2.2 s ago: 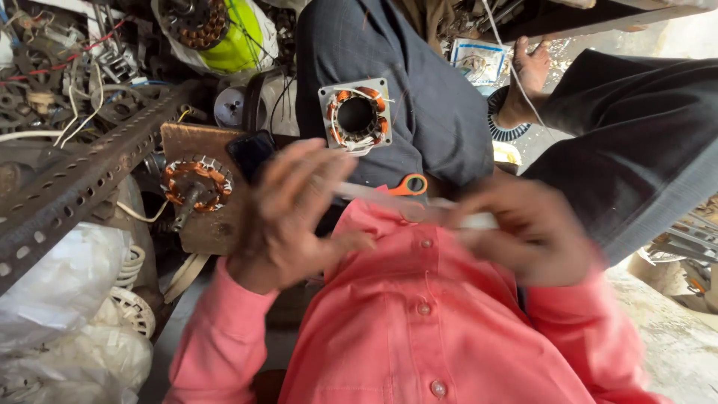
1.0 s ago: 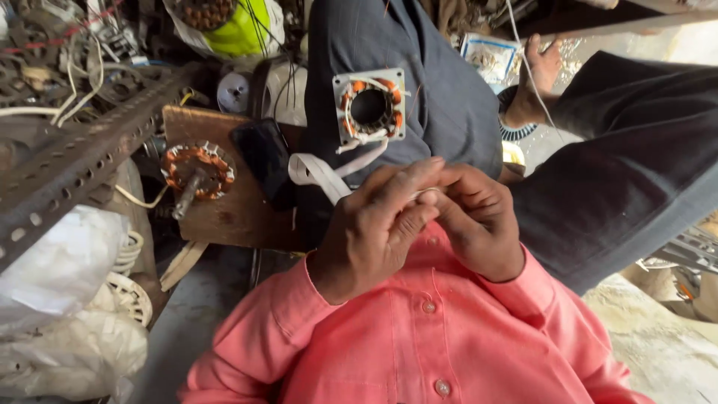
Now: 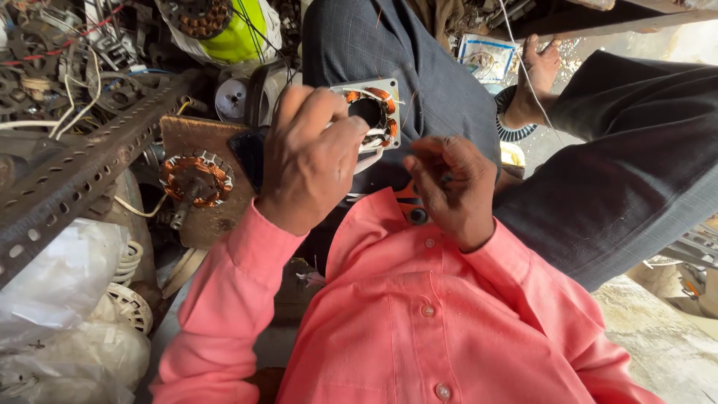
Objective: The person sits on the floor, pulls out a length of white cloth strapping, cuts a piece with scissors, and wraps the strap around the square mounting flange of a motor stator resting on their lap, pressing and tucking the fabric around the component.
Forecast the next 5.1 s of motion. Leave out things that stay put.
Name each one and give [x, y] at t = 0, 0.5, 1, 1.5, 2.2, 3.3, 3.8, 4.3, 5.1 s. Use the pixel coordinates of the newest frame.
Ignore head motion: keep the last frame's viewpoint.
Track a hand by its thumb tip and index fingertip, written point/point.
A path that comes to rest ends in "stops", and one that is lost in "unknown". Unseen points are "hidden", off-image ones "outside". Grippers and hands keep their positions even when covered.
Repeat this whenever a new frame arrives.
white cloth strap: [368, 155] [372, 152] [394, 137] [390, 141] [382, 143] [385, 137] [371, 143] [375, 153] [395, 158]
left hand: [355, 125]/[355, 127] [380, 132]/[371, 137] [330, 174]/[337, 141] [374, 202]/[364, 140] [362, 170]/[363, 118] [372, 174]/[366, 173] [367, 190]/[362, 190] [372, 192]/[363, 139] [388, 178]/[380, 158]
right hand: [407, 161]/[413, 147] [391, 151]/[400, 130] [559, 182]/[564, 185] [402, 182]/[406, 160] [387, 176]/[390, 163] [390, 172]/[387, 156] [394, 173]/[378, 153] [402, 179]/[397, 151] [388, 203]/[385, 196]

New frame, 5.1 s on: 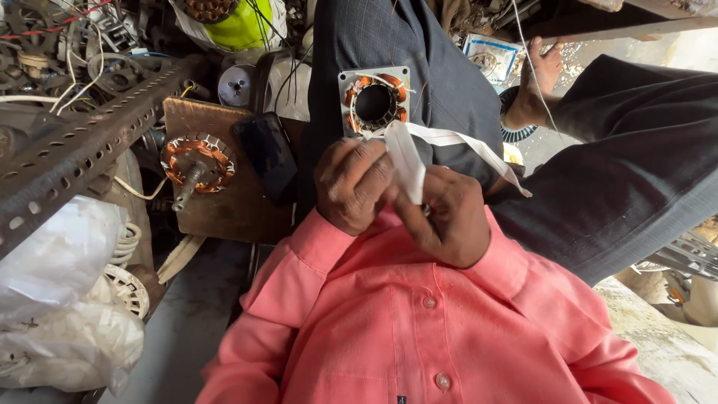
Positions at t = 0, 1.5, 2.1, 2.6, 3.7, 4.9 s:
white cloth strap: [406, 151] [386, 93] [398, 97] [464, 209] [397, 142] [391, 169]
left hand: [397, 171]/[390, 151] [366, 105]/[358, 100] [381, 143]/[390, 123] [379, 140]/[385, 124] [371, 132]/[367, 118] [365, 191]/[362, 183]
right hand: [397, 196]/[395, 189] [403, 139]/[387, 121] [405, 146]/[424, 120] [539, 282]/[535, 276] [409, 152]/[405, 166] [384, 223]/[381, 173]

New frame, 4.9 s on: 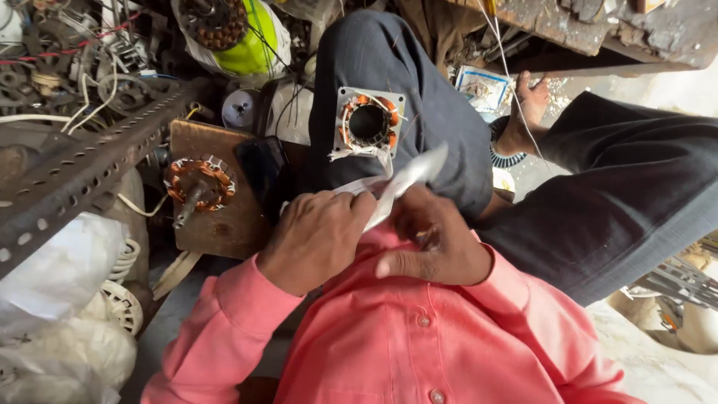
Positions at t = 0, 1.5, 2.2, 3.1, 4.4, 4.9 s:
white cloth strap: [387, 196] [388, 170] [379, 189] stops
left hand: [363, 217]/[361, 209] [389, 197]/[389, 189] [364, 131]/[362, 132] [373, 137]/[370, 139] [369, 131]/[362, 132] [383, 141]/[375, 145]
right hand: [379, 247]/[378, 200] [403, 205]/[405, 192] [390, 185]/[389, 185] [393, 192]/[401, 176] [389, 178]/[391, 183] [391, 185]/[389, 190]

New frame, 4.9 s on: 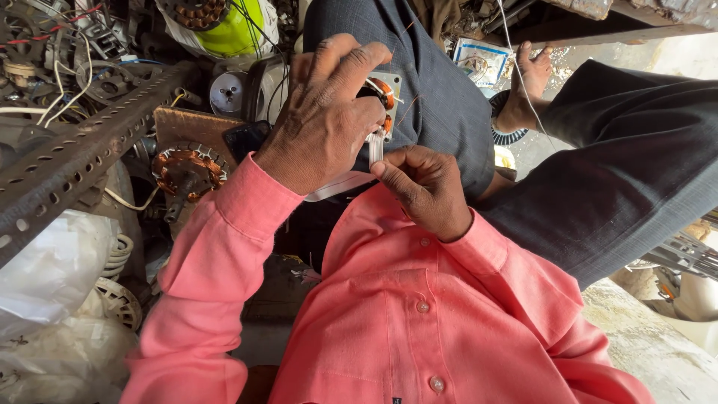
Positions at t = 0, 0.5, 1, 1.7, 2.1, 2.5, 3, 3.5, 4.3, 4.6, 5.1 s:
white cloth strap: [370, 166] [364, 173] [367, 145] [363, 95] [364, 103] [356, 83] [347, 87] [353, 85] [352, 95] [348, 86] [474, 185]
square motor stator with copper windings: [366, 107] [358, 107] [351, 104] [351, 104] [351, 104] [351, 104] [351, 104] [351, 104] [351, 104] [344, 103] [345, 93]
left hand: [371, 119]/[363, 122] [365, 113]/[349, 108] [364, 169]/[346, 169] [387, 160]/[358, 151] [371, 157]/[363, 150] [353, 88]/[344, 88] [338, 109]/[325, 94] [370, 129]/[357, 112] [375, 135]/[374, 124] [376, 124]/[366, 114] [378, 125]/[368, 108]
right hand: [382, 165]/[381, 171] [414, 139]/[420, 138] [418, 166]/[400, 146] [378, 169]/[379, 153] [394, 143]/[392, 129] [379, 126]/[384, 99] [369, 133]/[377, 113] [381, 131]/[389, 119] [400, 128]/[386, 104] [399, 139]/[404, 124] [585, 246]/[607, 232]

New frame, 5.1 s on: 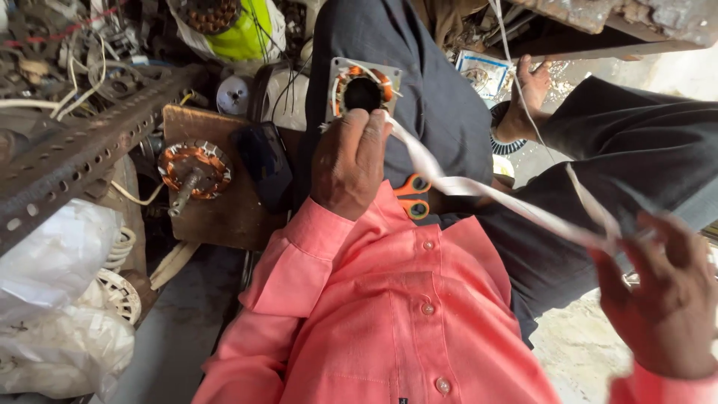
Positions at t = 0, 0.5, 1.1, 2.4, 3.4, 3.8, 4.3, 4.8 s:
white cloth strap: [482, 191] [395, 132] [394, 140] [380, 153] [369, 191] [379, 162] [374, 182] [377, 159]
square motor stator with copper windings: [363, 94] [362, 98] [369, 101] [385, 98] stops
left hand: [391, 128]/[383, 111] [387, 127]/[379, 113] [360, 129]/[364, 118] [389, 196]/[397, 183] [358, 203]/[345, 205] [396, 188]/[396, 161] [392, 185]/[391, 169] [388, 189]/[392, 181]
right hand: [591, 256]/[613, 243] [406, 139]/[409, 141] [417, 148]/[413, 168] [400, 190]/[394, 197] [413, 184]/[406, 183] [416, 178]/[406, 174] [408, 182]/[406, 173] [397, 187]/[407, 181]

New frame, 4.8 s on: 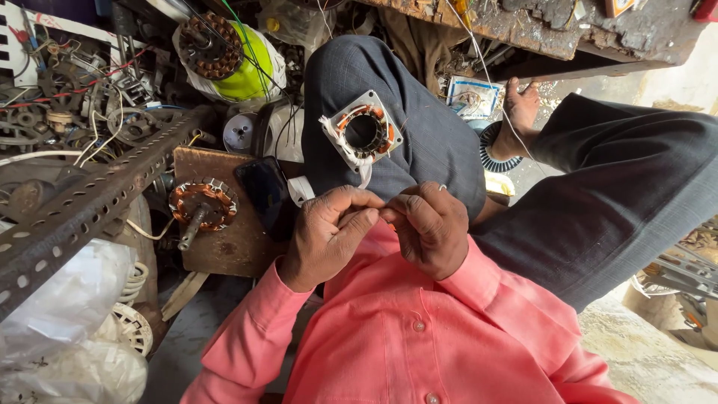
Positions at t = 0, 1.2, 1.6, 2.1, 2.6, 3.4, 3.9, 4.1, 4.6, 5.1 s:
white cloth strap: [361, 185] [341, 200] [366, 172] [369, 199] [368, 177] [361, 191] [370, 185] [367, 181] [373, 182] [357, 187]
left hand: [374, 212]/[377, 205] [344, 157]/[349, 152] [352, 186]/[355, 182] [364, 210]/[365, 197] [373, 209]/[376, 199] [353, 131]/[345, 142] [366, 158]/[354, 161] [364, 172]/[368, 159] [359, 192]/[349, 195] [327, 186]/[330, 181]
right hand: [381, 211]/[389, 205] [377, 171]/[362, 155] [378, 200]/[381, 166] [381, 202]/[385, 196] [385, 204]/[384, 210] [379, 182]/[376, 188] [390, 178]/[387, 184] stops

